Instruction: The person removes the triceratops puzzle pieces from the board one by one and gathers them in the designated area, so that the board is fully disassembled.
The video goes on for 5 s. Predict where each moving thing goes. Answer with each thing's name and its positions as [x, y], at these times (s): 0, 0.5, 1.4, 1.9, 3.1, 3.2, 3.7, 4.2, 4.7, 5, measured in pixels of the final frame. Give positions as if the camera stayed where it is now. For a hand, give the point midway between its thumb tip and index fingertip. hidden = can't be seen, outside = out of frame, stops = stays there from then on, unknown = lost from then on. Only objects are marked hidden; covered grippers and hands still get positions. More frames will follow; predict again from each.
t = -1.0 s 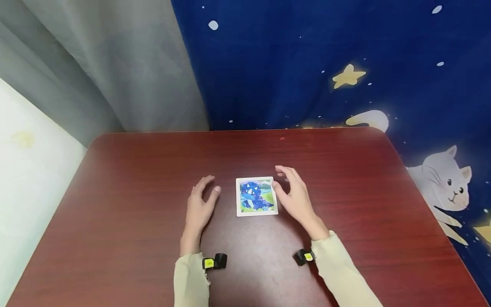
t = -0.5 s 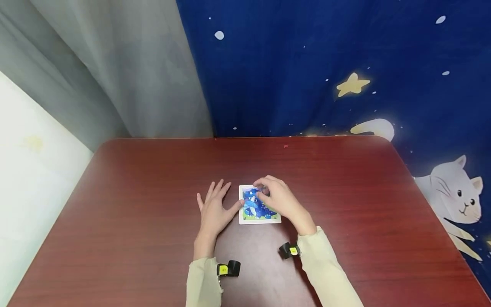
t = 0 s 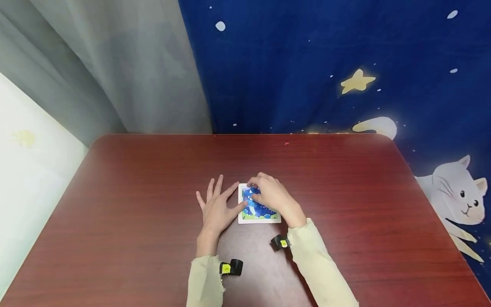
puzzle corner piece with blue dinosaur frill and sky: [247, 193] [247, 193] [246, 193] [270, 182] [284, 190] [284, 190] hidden hidden hidden hidden
right hand: [245, 192] [245, 193] [243, 193] [268, 181] [282, 191] [282, 189] [260, 192] [248, 196] stops

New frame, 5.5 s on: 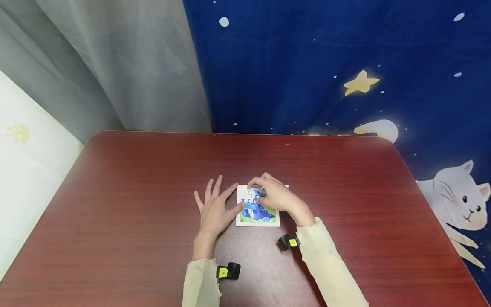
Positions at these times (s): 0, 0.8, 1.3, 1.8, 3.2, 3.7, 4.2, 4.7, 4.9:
puzzle edge piece with blue dinosaur horn and sky: [257, 193] [257, 194] [257, 193] [269, 187] [299, 190] stops
right hand: [250, 195] [256, 195] [255, 194] [268, 188] [299, 191] [298, 192] [297, 191] [287, 190] [271, 196]

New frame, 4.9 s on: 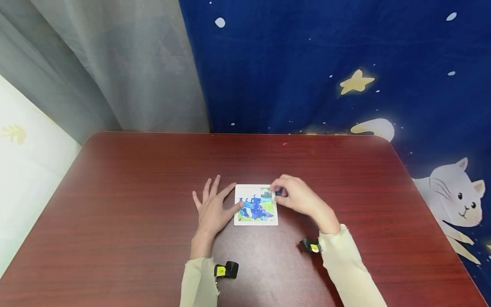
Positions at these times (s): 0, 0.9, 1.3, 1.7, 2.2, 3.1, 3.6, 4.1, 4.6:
puzzle corner piece with green hill and lake: [265, 194] [267, 194] [267, 194] [266, 192] [267, 192] [294, 184] [311, 187] stops
right hand: [269, 195] [259, 200] [259, 200] [262, 194] [263, 193] [291, 184] [309, 187] [308, 191] [307, 191]

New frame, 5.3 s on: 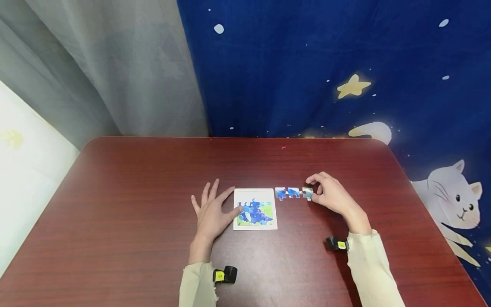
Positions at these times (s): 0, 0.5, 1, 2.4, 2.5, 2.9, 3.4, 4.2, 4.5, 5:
light blue puzzle piece with dinosaur face: [245, 209] [245, 209] [245, 209] [243, 208] [244, 208] [244, 208] [244, 208] [273, 196] [284, 204] [283, 207]
right hand: [306, 190] [257, 197] [244, 209] [244, 209] [244, 209] [243, 210] [242, 207] [273, 196] [285, 203] [285, 206]

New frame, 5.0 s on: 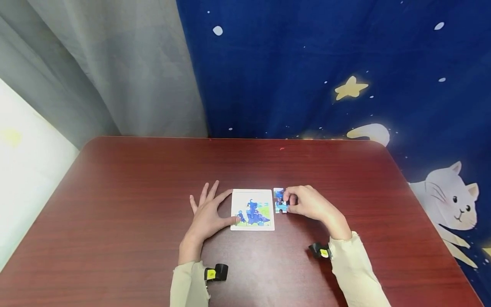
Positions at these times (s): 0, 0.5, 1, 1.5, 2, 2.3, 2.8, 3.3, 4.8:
right hand: [283, 207] [284, 208] [283, 208] [284, 206] [286, 208] [285, 208] [252, 210] [250, 212] [258, 206]

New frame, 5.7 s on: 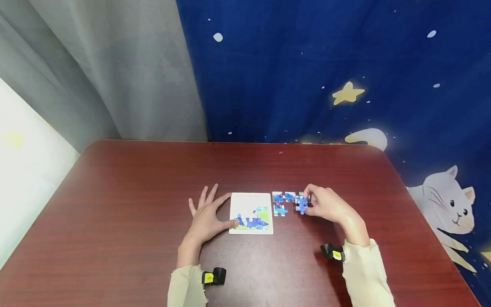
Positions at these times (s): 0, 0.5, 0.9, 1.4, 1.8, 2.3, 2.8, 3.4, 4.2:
dark blue puzzle piece with dinosaur body: [302, 206] [295, 210] [294, 210] [294, 210] [293, 210] [293, 210] [292, 213] hidden hidden
right hand: [303, 206] [296, 209] [295, 210] [294, 210] [294, 211] [293, 211] [283, 206] [261, 214] [261, 214]

